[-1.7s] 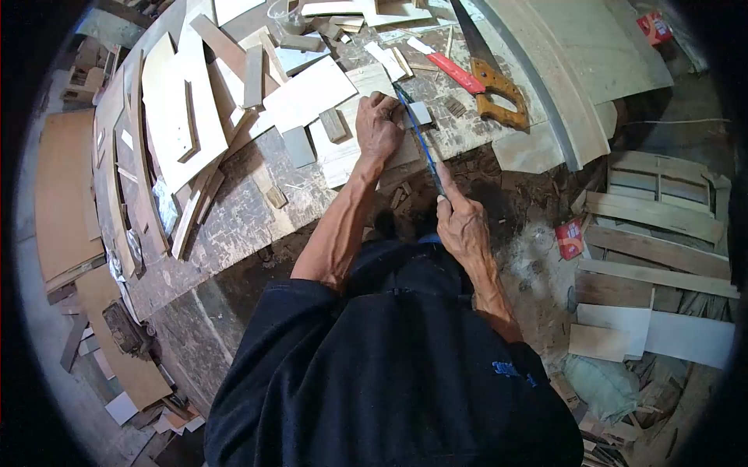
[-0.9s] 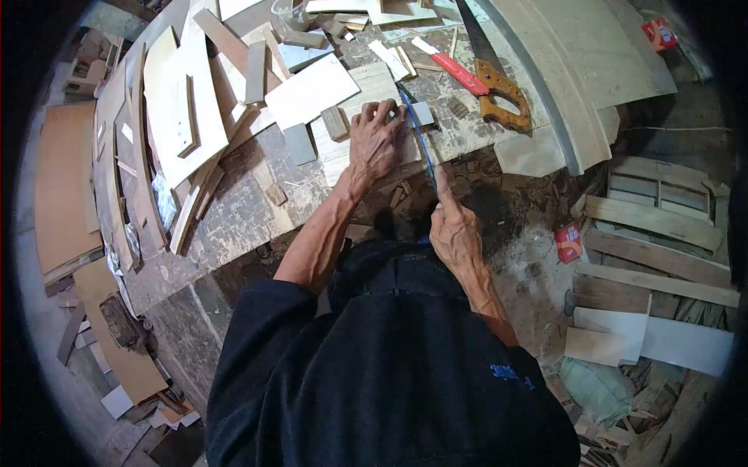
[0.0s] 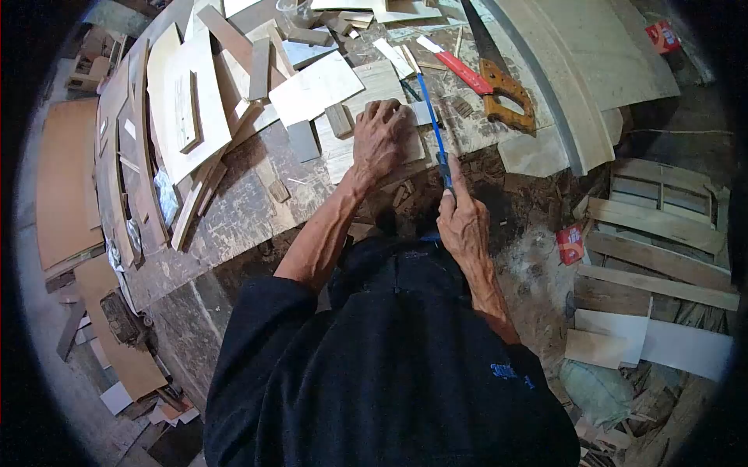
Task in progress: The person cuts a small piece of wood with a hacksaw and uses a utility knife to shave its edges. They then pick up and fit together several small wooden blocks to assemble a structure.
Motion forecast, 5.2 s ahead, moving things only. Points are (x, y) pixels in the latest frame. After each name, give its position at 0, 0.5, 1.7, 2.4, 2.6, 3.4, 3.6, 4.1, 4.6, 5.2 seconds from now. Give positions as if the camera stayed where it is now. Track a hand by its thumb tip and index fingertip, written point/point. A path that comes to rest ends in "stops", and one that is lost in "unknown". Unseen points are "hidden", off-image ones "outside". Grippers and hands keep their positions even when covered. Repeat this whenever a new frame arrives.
blue hacksaw: (437, 133) (429, 141) (424, 136) (420, 134) (420, 131) (420, 128) (421, 129) (421, 129) (428, 133) (424, 135)
right hand: (448, 195)/(454, 155) (446, 204)/(448, 164) (437, 205)/(443, 160) (437, 199)/(441, 151) (439, 199)/(443, 152) (435, 194)/(439, 148) (433, 181)/(441, 140) (435, 186)/(440, 145) (440, 189)/(444, 149) (441, 195)/(443, 154)

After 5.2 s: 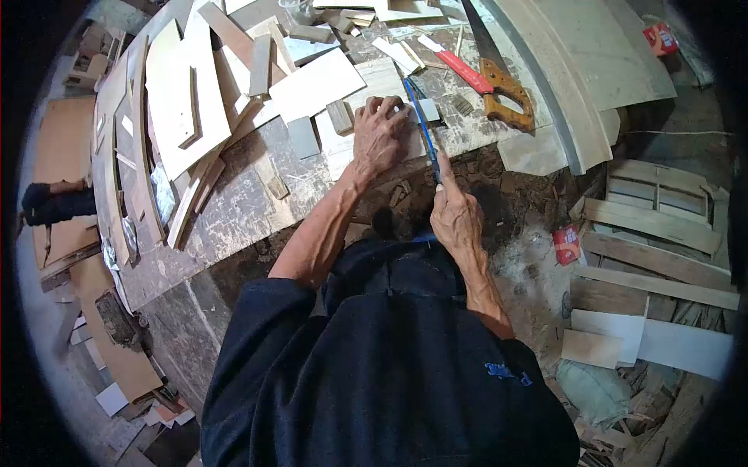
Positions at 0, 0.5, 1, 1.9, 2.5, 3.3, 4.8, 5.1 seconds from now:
left hand: (400, 135)/(410, 109) (404, 130)/(411, 106) (410, 124)/(411, 112) stops
right hand: (442, 192)/(445, 150) (438, 195)/(444, 154) (438, 203)/(445, 160) (439, 207)/(446, 168) (438, 198)/(444, 159) (441, 201)/(448, 166) (440, 201)/(446, 165) (440, 194)/(445, 159)

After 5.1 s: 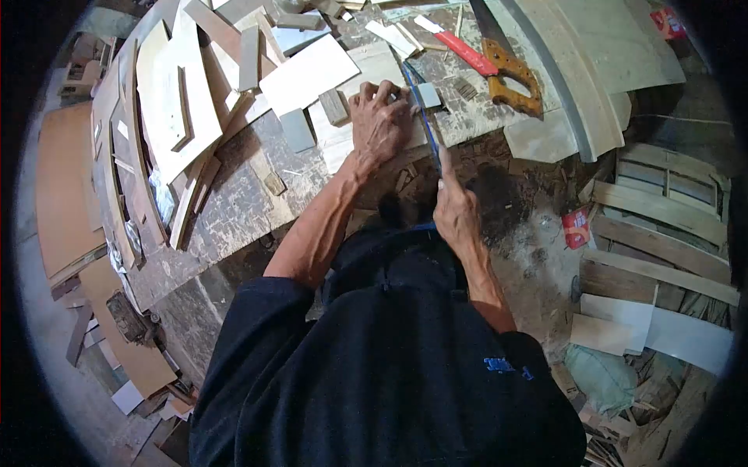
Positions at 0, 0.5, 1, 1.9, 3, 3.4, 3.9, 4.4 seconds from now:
blue hacksaw: (425, 120) (425, 118) (423, 116) (425, 121) (426, 132) (424, 167) (432, 132) (428, 133)
left hand: (414, 111)/(408, 100) (415, 111)/(409, 98) (413, 110)/(408, 98) (415, 109)/(409, 96) (393, 90)/(385, 77) (417, 93)/(408, 97) (393, 110)/(397, 90) (391, 108)/(400, 89)
right hand: (442, 186)/(447, 148) (444, 187)/(448, 146) (443, 187)/(445, 148) (446, 188)/(447, 149) (449, 194)/(446, 160) (454, 206)/(443, 175) (455, 200)/(457, 158) (449, 205)/(451, 158)

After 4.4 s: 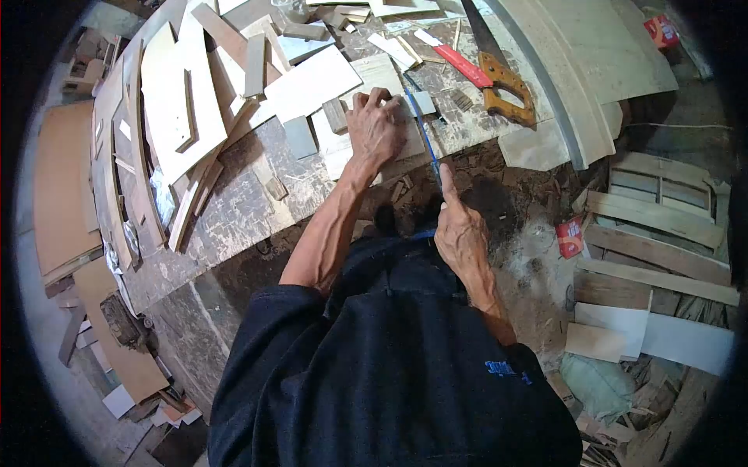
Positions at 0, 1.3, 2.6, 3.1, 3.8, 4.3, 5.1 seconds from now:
blue hacksaw: (427, 141) (425, 132) (419, 118) (416, 111) (413, 106) stops
right hand: (445, 210)/(448, 165) (444, 192)/(448, 146) (437, 166)/(437, 134) (437, 177)/(435, 133) (435, 161)/(429, 121) (436, 171)/(429, 135) (432, 162)/(426, 124)

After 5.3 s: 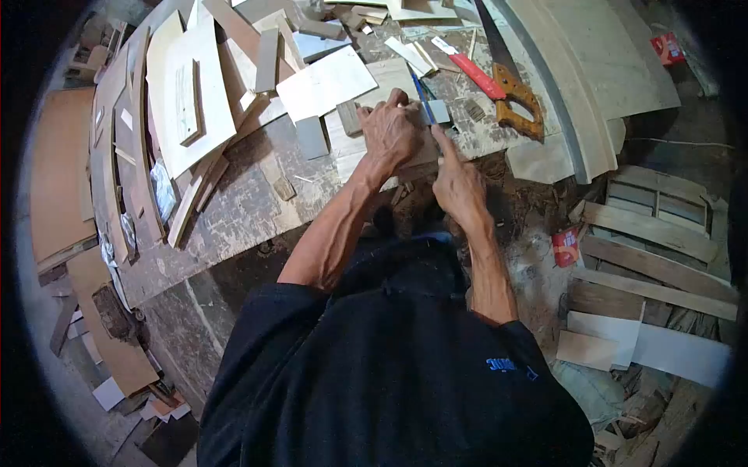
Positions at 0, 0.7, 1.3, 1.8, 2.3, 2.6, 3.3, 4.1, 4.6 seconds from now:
right hand: (443, 167)/(441, 127) (444, 172)/(441, 132) (447, 163)/(451, 121) (447, 174)/(449, 135) (450, 183)/(451, 137) (443, 182)/(448, 136) (440, 156)/(440, 120) stops

